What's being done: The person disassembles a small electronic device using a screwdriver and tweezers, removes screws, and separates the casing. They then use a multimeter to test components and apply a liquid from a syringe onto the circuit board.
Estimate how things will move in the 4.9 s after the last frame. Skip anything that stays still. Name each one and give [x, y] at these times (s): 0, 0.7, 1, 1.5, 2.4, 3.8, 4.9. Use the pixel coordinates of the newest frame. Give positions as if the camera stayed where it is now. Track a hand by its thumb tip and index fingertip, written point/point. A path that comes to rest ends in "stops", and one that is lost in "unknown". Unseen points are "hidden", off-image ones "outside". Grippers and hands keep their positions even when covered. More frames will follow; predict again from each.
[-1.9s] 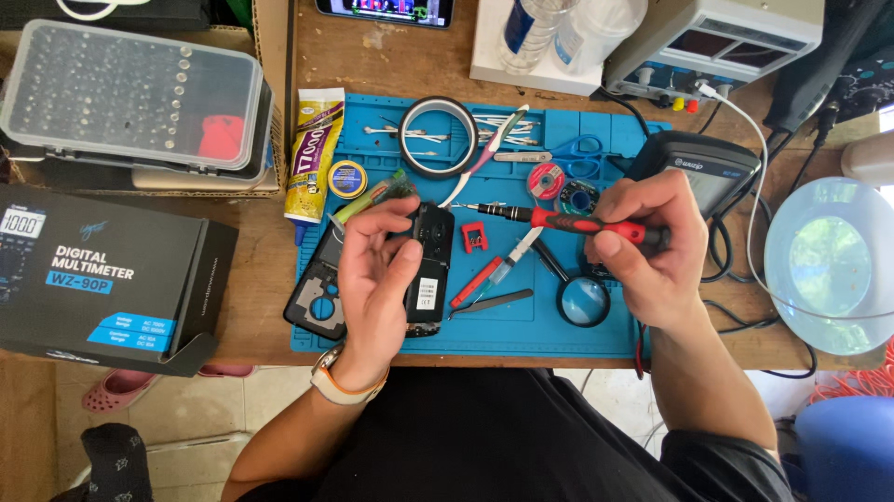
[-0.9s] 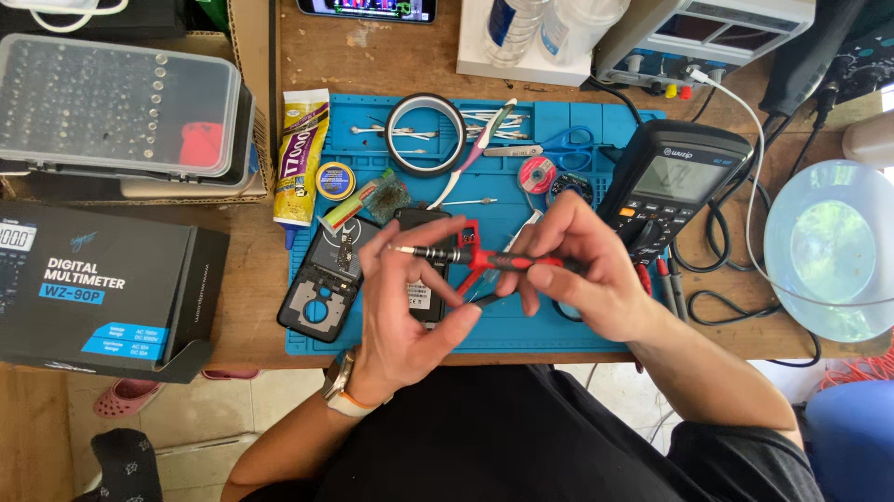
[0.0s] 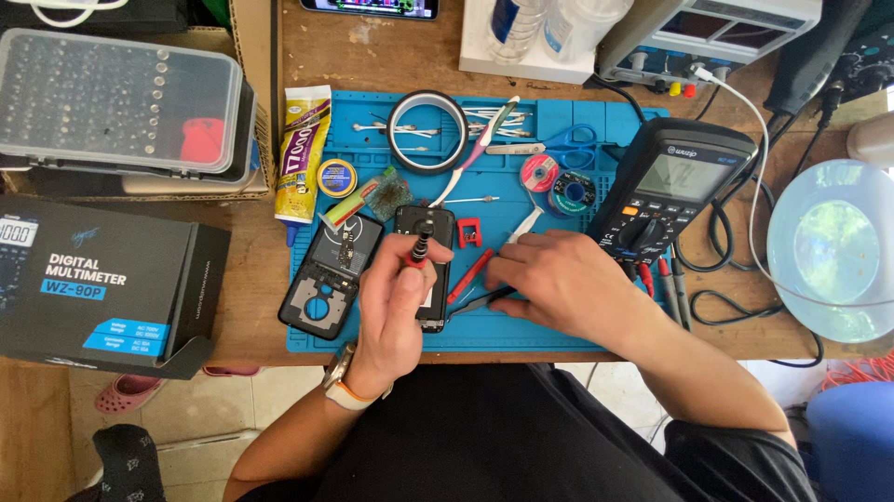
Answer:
red and black screwdriver: [416, 258] [430, 265] stops
black curved tweezers: [485, 300] [511, 307] [537, 266] [566, 226] [561, 234] [560, 243] [562, 234]
left hand: [409, 271]/[444, 257] [428, 274]/[452, 271] [434, 279]/[457, 268] [424, 265]/[453, 249] [433, 266]/[456, 245] stops
right hand: [497, 303]/[503, 284] [516, 321]/[522, 305] [553, 274]/[546, 262] [582, 227]/[557, 224] [565, 235]/[556, 236] [557, 245]/[552, 243] [586, 224]/[545, 231]

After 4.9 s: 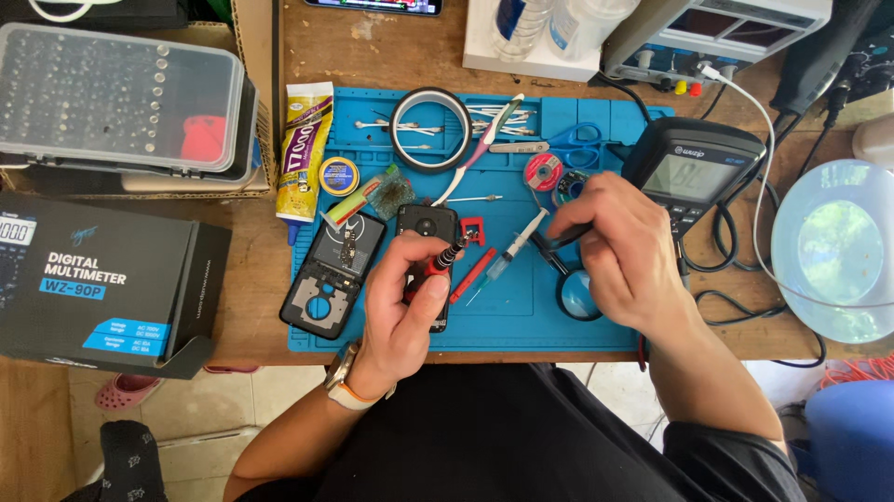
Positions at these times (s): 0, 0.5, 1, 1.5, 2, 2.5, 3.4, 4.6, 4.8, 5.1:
black curved tweezers: [567, 236] [570, 232] [569, 230] [561, 252] [518, 297] [511, 297] [694, 251] [656, 274] [653, 274] [657, 283]
right hand: [592, 226]/[551, 233] [587, 231]/[552, 239] [593, 220]/[564, 228] [585, 242]/[561, 250] [542, 281]/[540, 291] [552, 276]/[543, 286] [664, 227]/[690, 242] [639, 234]/[662, 239] [639, 236]/[663, 241] [643, 240]/[660, 240]

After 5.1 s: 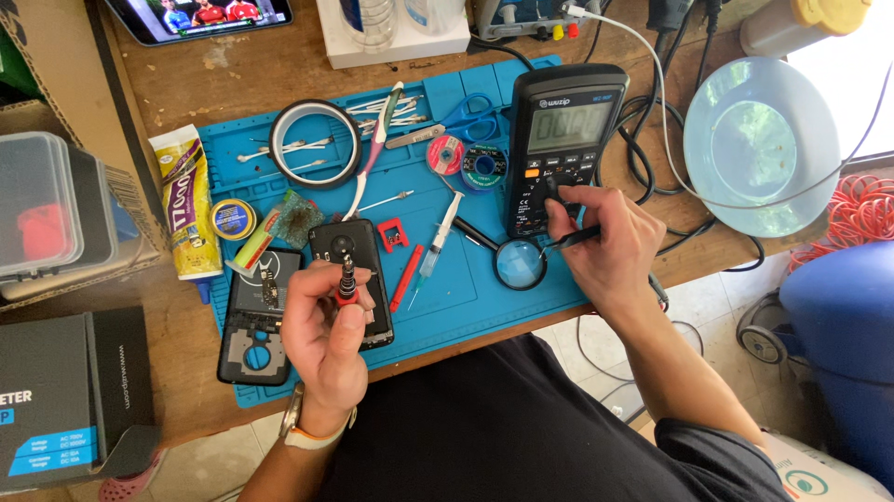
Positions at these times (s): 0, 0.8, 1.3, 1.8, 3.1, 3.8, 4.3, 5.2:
red and black screwdriver: [346, 297] [350, 293] [353, 293] [350, 293] [356, 303] [367, 303] stops
black curved tweezers: [578, 237] [588, 245] [590, 240] [523, 251] [443, 248] stops
left hand: [351, 308]/[358, 281] [360, 303]/[363, 273] [363, 301]/[368, 270] [349, 295]/[354, 271] [381, 301]/[357, 280] [385, 311]/[368, 283] stops
right hand: [555, 198]/[570, 194] [576, 193]/[566, 190] [563, 196]/[561, 187] [515, 251]/[508, 250] [444, 254]/[438, 234] stops

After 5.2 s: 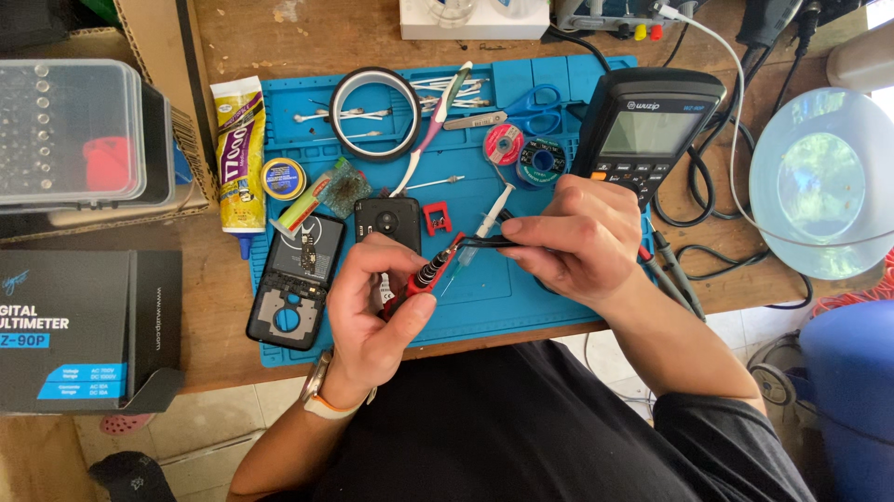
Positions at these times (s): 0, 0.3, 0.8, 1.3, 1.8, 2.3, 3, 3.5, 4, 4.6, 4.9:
red and black screwdriver: [416, 284] [417, 285] [415, 284] [413, 283] [363, 282] [356, 283] [335, 279] [429, 283] [457, 306] [454, 317] [482, 311]
black curved tweezers: [503, 243] [502, 241] [504, 243] [503, 245] [492, 226] [487, 226] [518, 217] [488, 273] [495, 275] [488, 277] [474, 267]
black phone body with white label: [388, 247] [388, 247] [388, 247] [388, 247] [388, 247] [388, 247] [388, 247] [388, 247] [382, 265] [375, 277] [380, 273]
left hand: [432, 296]/[419, 263] [432, 296]/[419, 263] [430, 296]/[417, 263] [428, 295]/[416, 263] [382, 295]/[365, 267] [375, 294]/[362, 265] [373, 275]/[341, 254] [437, 291]/[405, 232] [406, 299]/[362, 184] [393, 275]/[349, 184] [391, 267]/[343, 182]
right hand: [507, 244]/[503, 225] [506, 241]/[500, 226] [503, 246]/[498, 223] [505, 248]/[497, 227] [478, 224]/[475, 216] [475, 225]/[477, 222] [501, 222]/[513, 198] [452, 296]/[470, 274] [485, 316]/[495, 283] [481, 316]/[493, 284] [458, 298]/[475, 270]

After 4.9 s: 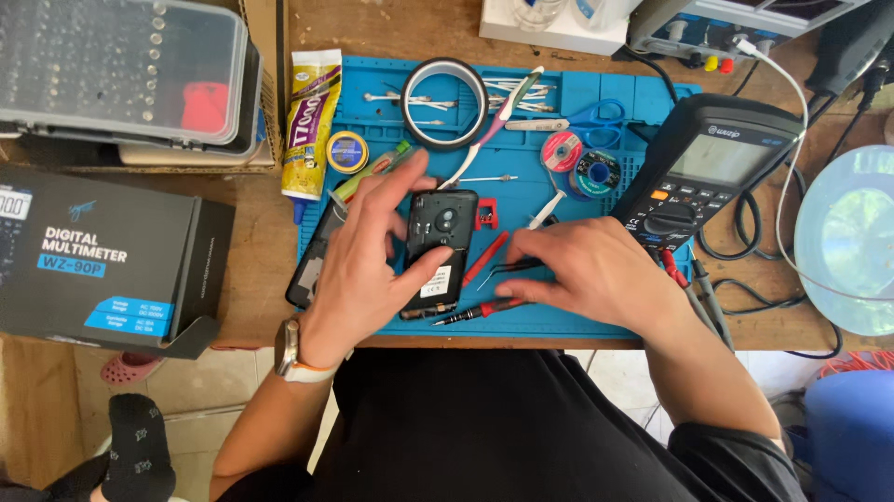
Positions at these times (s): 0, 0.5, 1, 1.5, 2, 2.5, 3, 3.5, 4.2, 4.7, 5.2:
black curved tweezers: [520, 265] [550, 263] [548, 252] [546, 239] [518, 249] [512, 264] [511, 261] [503, 276] [508, 275] [513, 281] [515, 290]
black phone body with white label: [437, 254] [488, 267] [474, 271] [455, 284] [456, 283] [468, 286] [469, 294] [479, 298] [475, 298] [478, 288] [477, 277]
left hand: [444, 251]/[419, 161] [487, 258]/[442, 174] [386, 265]/[471, 178] [372, 205]/[482, 170] [392, 210]/[481, 182] [413, 213]/[496, 186] [410, 218]/[509, 200] [429, 226]/[516, 210] [430, 242]/[507, 208] [452, 251]/[499, 205] [440, 276]/[511, 222]
right hand: [500, 293]/[519, 269] [518, 295]/[541, 277] [506, 267]/[533, 284] [502, 253]/[505, 196] [480, 269]/[478, 207] [474, 276]/[480, 208] [475, 287]/[488, 218] [474, 306]/[476, 222] [465, 312]/[473, 232] [474, 309]/[487, 244] [485, 319]/[496, 263]

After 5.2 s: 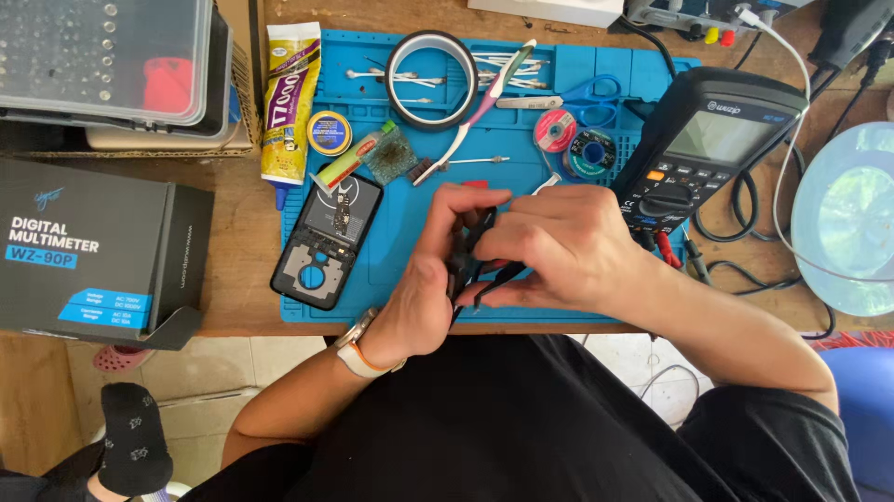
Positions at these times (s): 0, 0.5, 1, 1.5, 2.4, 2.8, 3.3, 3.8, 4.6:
black curved tweezers: [506, 275] [506, 306] [511, 312] [510, 319] [516, 317] [543, 270] [548, 284] [554, 270] [556, 278]
black phone body with white label: [465, 262] [472, 260] [482, 259] [490, 264] [490, 271] [475, 282] [476, 296] [476, 297] [478, 303]
left hand: [424, 262]/[502, 204] [432, 297]/[499, 209] [450, 298]/[506, 208] [470, 320]/[520, 210] [507, 295]/[537, 221] [438, 333]/[473, 223] [462, 365]/[471, 234] [481, 377]/[471, 230] [486, 388]/[475, 244]
right hand: [474, 306]/[486, 247] [485, 298]/[479, 274] [473, 304]/[494, 281] [494, 313]/[496, 283] [492, 307]/[523, 280] [487, 295]/[515, 244] [496, 295]/[517, 260] [492, 280]/[505, 246] [497, 291]/[508, 259]

